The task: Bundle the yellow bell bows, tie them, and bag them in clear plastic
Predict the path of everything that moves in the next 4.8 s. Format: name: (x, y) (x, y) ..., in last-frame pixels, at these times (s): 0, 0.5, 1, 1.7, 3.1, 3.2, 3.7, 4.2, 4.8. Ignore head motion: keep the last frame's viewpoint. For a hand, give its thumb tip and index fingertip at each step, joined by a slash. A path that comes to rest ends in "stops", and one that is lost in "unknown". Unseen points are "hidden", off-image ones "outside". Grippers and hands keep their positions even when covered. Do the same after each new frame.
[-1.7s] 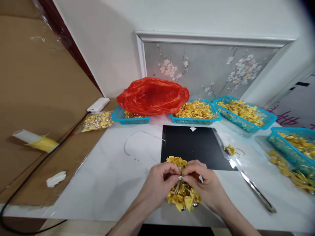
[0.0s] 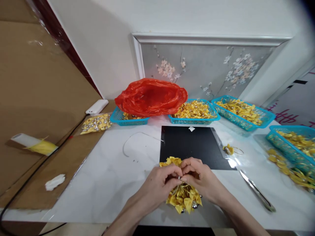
left hand: (179, 180)/(183, 184) (179, 176)/(180, 184) (181, 176)/(177, 177) (174, 177)/(177, 181) (170, 176)/(170, 182) (170, 177)/(170, 184) (169, 192)/(167, 173) (175, 185)/(181, 190) (165, 176)/(182, 166)
right hand: (182, 174)/(181, 176) (184, 169)/(179, 173) (189, 177)/(182, 185) (185, 171)/(181, 178) (188, 176)/(184, 178) (189, 176)/(184, 179) (197, 169)/(185, 165) (189, 166)/(182, 173) (185, 184)/(187, 188)

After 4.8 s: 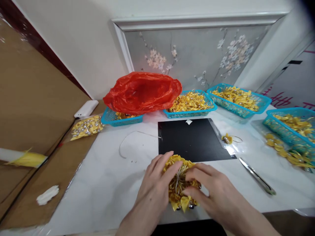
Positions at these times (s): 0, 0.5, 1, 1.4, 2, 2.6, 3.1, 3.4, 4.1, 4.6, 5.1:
left hand: (164, 176)/(181, 164) (165, 177)/(176, 176) (162, 187)/(172, 190) (167, 182)/(174, 188) (174, 195)/(180, 192) (165, 178)/(172, 182) (166, 175)/(171, 179) (167, 179)/(175, 169) (171, 169)/(180, 172) (174, 166)/(178, 170) (162, 175)/(168, 168)
right hand: (186, 183)/(188, 186) (192, 173)/(190, 181) (188, 179)/(184, 186) (188, 188)/(174, 189) (183, 173)/(170, 174) (178, 167)/(176, 170) (186, 186)/(182, 194) (190, 190)/(181, 188) (187, 182)/(180, 186) (180, 189)/(175, 191) (197, 179)/(188, 177)

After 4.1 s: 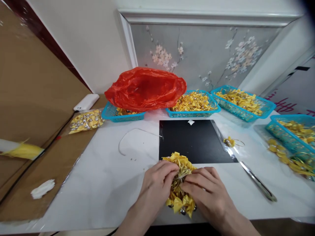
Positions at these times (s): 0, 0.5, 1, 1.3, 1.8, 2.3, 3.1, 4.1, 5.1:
left hand: (172, 169)/(181, 173) (175, 166)/(179, 170) (163, 175)/(170, 168) (168, 178)/(176, 172) (171, 178)/(181, 182) (173, 171)/(178, 179) (171, 163)/(173, 158) (174, 166)/(178, 165) (174, 193)/(181, 193)
right hand: (189, 184)/(182, 187) (182, 191)/(176, 192) (199, 181)/(190, 179) (194, 177)/(186, 180) (179, 164)/(177, 171) (187, 164)/(180, 168) (198, 182)/(190, 176) (185, 173)/(183, 181) (193, 173)/(182, 173)

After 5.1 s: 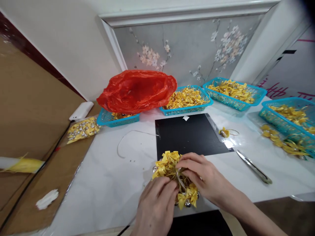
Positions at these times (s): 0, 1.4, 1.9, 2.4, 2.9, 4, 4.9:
left hand: (172, 189)/(178, 189) (168, 169)/(180, 177) (165, 171)/(176, 168) (171, 180)/(181, 186) (170, 173)/(180, 175) (180, 167)/(185, 175) (177, 160)/(182, 165)
right hand: (188, 168)/(177, 169) (187, 175)/(180, 181) (186, 181)/(181, 182) (189, 182)/(182, 186) (191, 183)/(185, 182) (190, 182)/(182, 186) (189, 184)/(181, 192)

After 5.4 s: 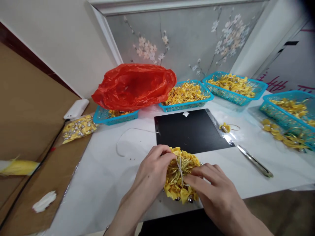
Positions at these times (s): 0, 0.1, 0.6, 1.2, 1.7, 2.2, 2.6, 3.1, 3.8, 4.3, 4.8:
left hand: (167, 160)/(181, 161) (169, 160)/(181, 162) (174, 171)/(186, 172) (170, 181)/(179, 185) (168, 161)/(180, 159) (170, 163)/(180, 169) (165, 160)/(172, 163) (167, 166)/(177, 160) (170, 175)/(175, 185) (171, 169)/(174, 161) (179, 162)/(183, 169)
right hand: (195, 178)/(185, 182) (189, 177)/(179, 180) (192, 173)/(183, 176) (197, 170)/(187, 169) (185, 158)/(183, 164) (190, 160)/(186, 165) (189, 161)/(186, 166) (194, 163)/(187, 161) (188, 174)/(184, 177) (187, 175)/(181, 180) (189, 176)/(183, 183)

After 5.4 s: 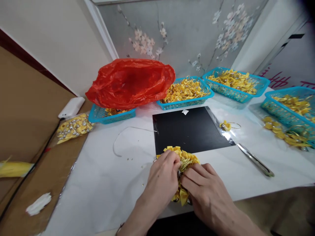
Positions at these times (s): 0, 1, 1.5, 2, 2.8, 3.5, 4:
bundle of yellow bell bows: (179, 175) (169, 173) (183, 147) (191, 144) stops
single yellow bell bow with loop: (225, 125) (225, 125) (225, 125) (225, 125) (222, 108) outside (308, 109)
left hand: (175, 162)/(179, 170) (156, 167)/(157, 159) unknown
right hand: (189, 180)/(182, 189) (177, 173)/(177, 170) (193, 153)/(187, 147) (257, 124)/(254, 120) (239, 125)/(238, 120) outside outside/(310, 122)

